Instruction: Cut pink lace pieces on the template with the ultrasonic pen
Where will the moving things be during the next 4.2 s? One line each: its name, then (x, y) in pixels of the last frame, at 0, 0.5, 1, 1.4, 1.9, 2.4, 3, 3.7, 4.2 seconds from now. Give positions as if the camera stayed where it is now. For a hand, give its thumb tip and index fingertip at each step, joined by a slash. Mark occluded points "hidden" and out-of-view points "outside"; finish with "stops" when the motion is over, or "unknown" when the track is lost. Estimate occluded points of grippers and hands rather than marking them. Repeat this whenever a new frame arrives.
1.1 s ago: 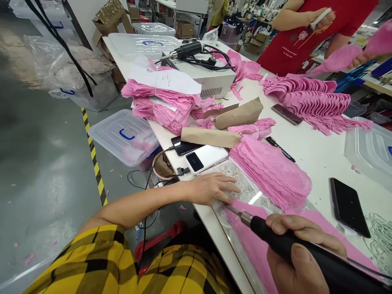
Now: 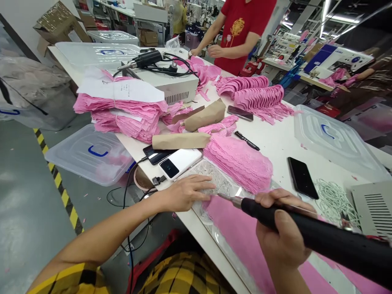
black ultrasonic cutting pen: (309, 232) (378, 261) (365, 253) (355, 247) (351, 245) outside outside outside outside
left hand: (195, 194)/(208, 202) (228, 219)/(236, 217) (232, 223)/(237, 213) (231, 223)/(237, 212) (231, 222)/(237, 211) (230, 219)/(239, 210) stops
right hand: (278, 210)/(285, 206) (330, 225)/(335, 221) (316, 218)/(322, 215) (311, 215)/(317, 212) (307, 213)/(312, 214) outside outside outside outside

